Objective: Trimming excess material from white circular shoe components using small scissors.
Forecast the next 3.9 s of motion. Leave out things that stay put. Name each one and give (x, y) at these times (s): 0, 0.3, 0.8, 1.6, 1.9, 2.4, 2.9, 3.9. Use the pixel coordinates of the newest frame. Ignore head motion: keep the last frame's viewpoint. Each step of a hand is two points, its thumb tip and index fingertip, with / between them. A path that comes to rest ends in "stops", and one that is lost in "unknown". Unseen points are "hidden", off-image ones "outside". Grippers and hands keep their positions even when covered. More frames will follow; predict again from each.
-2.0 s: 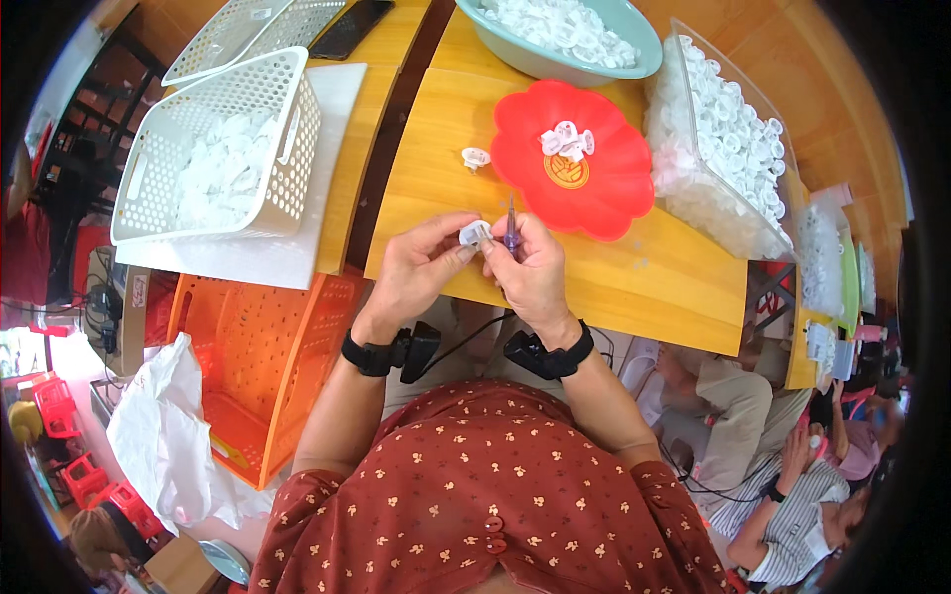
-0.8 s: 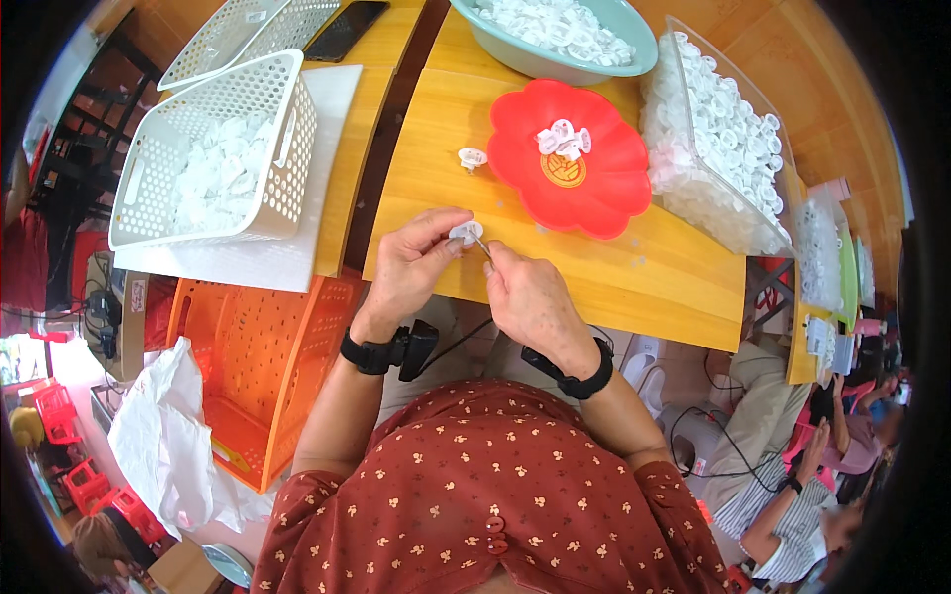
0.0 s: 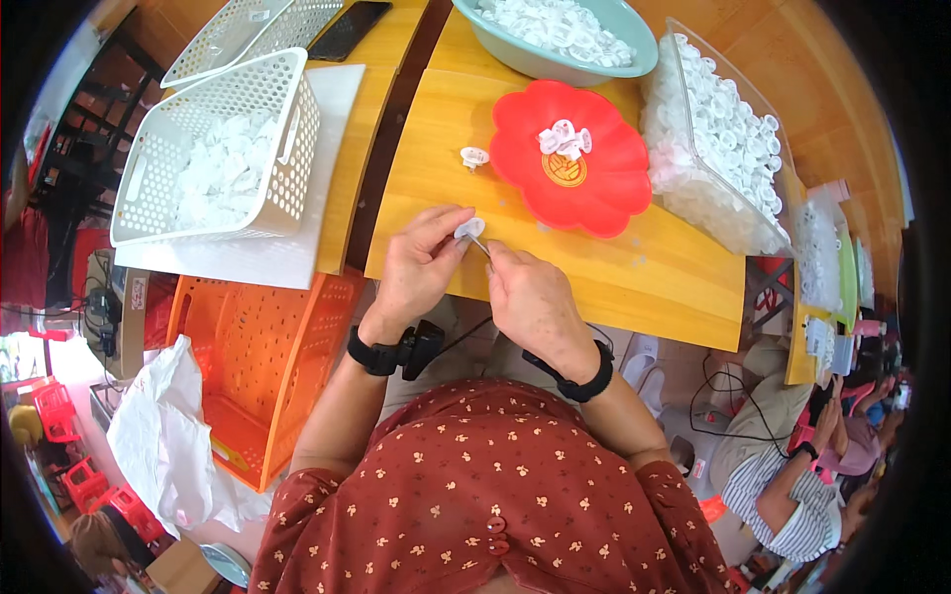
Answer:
small purple-handled scissors: (481, 247) (480, 245) (488, 241) (481, 245) (475, 239) (522, 256) (552, 238) (552, 232)
white circular shoe component: (470, 229) (474, 235) (472, 227) (471, 235) (465, 229) (372, 191) hidden hidden
white circular shoe component: (474, 156) (474, 156) (474, 156) (474, 156) (474, 156) (474, 156) (485, 156) (488, 206)
left hand: (466, 242)/(472, 214) (469, 243)/(480, 219) (466, 239)/(476, 214) (465, 244)/(475, 222) (460, 237)/(471, 219) (361, 213)/(356, 184) (483, 180)/(481, 144) (498, 208)/(489, 195)
right hand: (495, 272)/(498, 258) (498, 282)/(499, 260) (506, 277)/(511, 262) (503, 281)/(505, 266) (498, 278)/(500, 261) (526, 276)/(521, 253) (554, 262)/(541, 244) (559, 251)/(544, 240)

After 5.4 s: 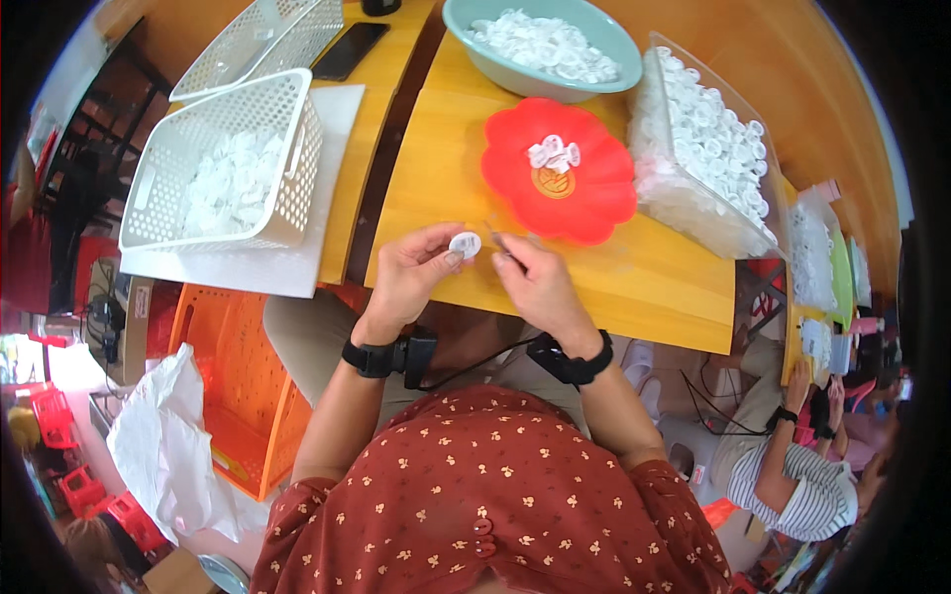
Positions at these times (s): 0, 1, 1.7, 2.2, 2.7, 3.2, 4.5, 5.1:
small purple-handled scissors: (501, 245) (479, 267) (485, 263) (485, 259) (479, 255) (483, 265) (482, 257) hidden
right hand: (496, 261)/(491, 249) (495, 285)/(480, 248) (498, 282)/(481, 256) (501, 281)/(496, 268) (490, 277)/(488, 269) (489, 279)/(474, 260) (499, 286)/(495, 259) (500, 294)/(494, 263)

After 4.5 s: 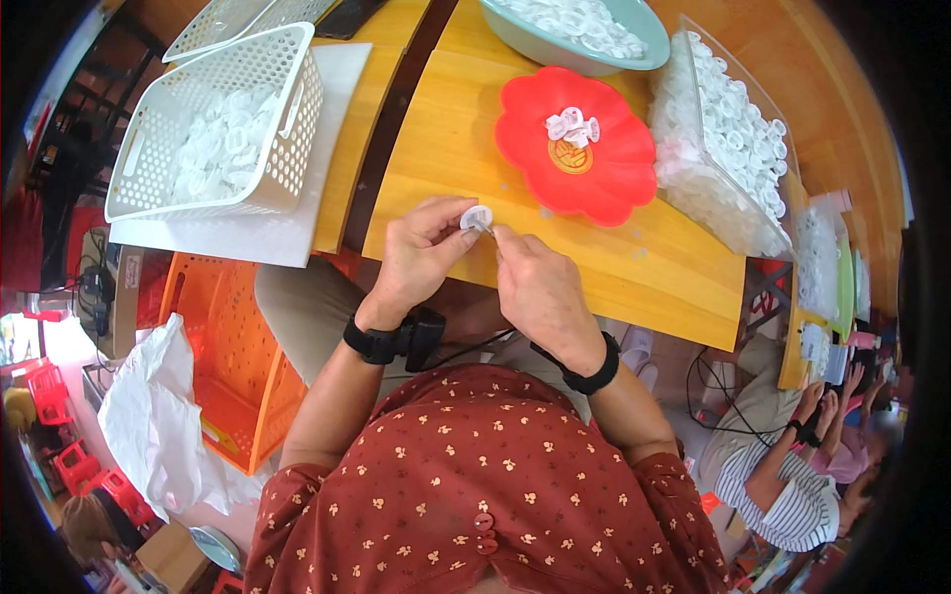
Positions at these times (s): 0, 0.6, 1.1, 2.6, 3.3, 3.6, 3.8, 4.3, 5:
small purple-handled scissors: (489, 230) hidden hidden (502, 241) (507, 260) (523, 253) (527, 251) (532, 244) (513, 231)
white circular shoe component: (475, 220) (475, 222) (478, 229) (419, 190) hidden hidden hidden hidden hidden
white circular shoe component: (554, 126) (554, 126) (554, 126) (554, 126) (554, 126) (554, 126) (554, 126) (524, 168) (480, 230)
left hand: (474, 233)/(477, 205) (473, 235)/(477, 208) (473, 238)/(480, 214) (413, 203)/(403, 173) (487, 168)/(505, 135) (503, 161)/(495, 124) (506, 182)/(493, 147) (528, 168)/(536, 151) (471, 246)/(467, 205)
right hand: (507, 262)/(503, 233) (507, 270)/(502, 237) (513, 274)/(512, 257) (507, 263)/(497, 240) (511, 275)/(500, 253) (523, 271)/(509, 264) (524, 267)/(509, 261) (531, 261)/(515, 258) (501, 245)/(495, 239)

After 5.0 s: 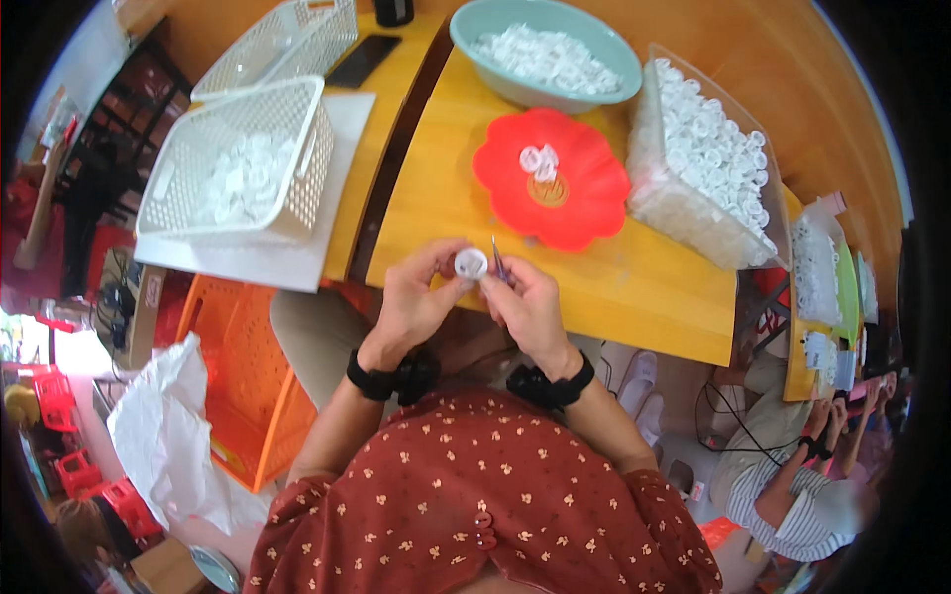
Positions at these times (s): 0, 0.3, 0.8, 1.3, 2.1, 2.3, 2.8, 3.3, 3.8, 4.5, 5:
small purple-handled scissors: (499, 264) (496, 255) (489, 256) (473, 278) stops
right hand: (488, 276)/(483, 272) (483, 272)/(479, 272) (486, 273)/(479, 268) (484, 299)/(476, 261) (495, 291)/(482, 266) (496, 293)/(486, 270) (492, 295)/(485, 269) (494, 289)/(493, 283) (491, 289)/(477, 274) (482, 286)/(467, 281) (479, 284)/(466, 280)

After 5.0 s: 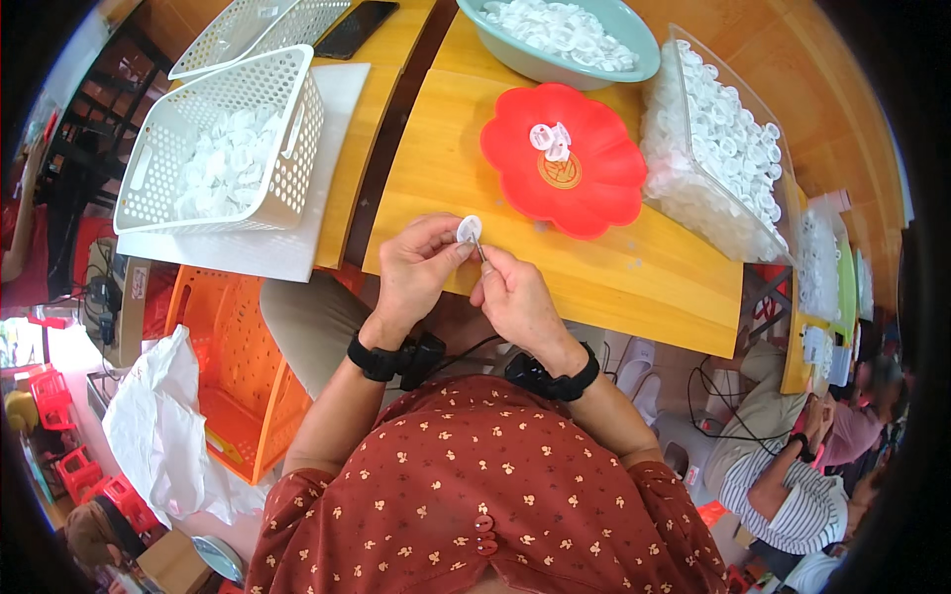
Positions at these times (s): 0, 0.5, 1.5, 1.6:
left hand: (466, 246)/(466, 222) (463, 248)/(466, 229) (468, 257)/(475, 243) (468, 257)/(475, 243)
right hand: (485, 266)/(471, 261) (488, 279)/(484, 254) (502, 285)/(500, 259) (501, 285)/(499, 259)

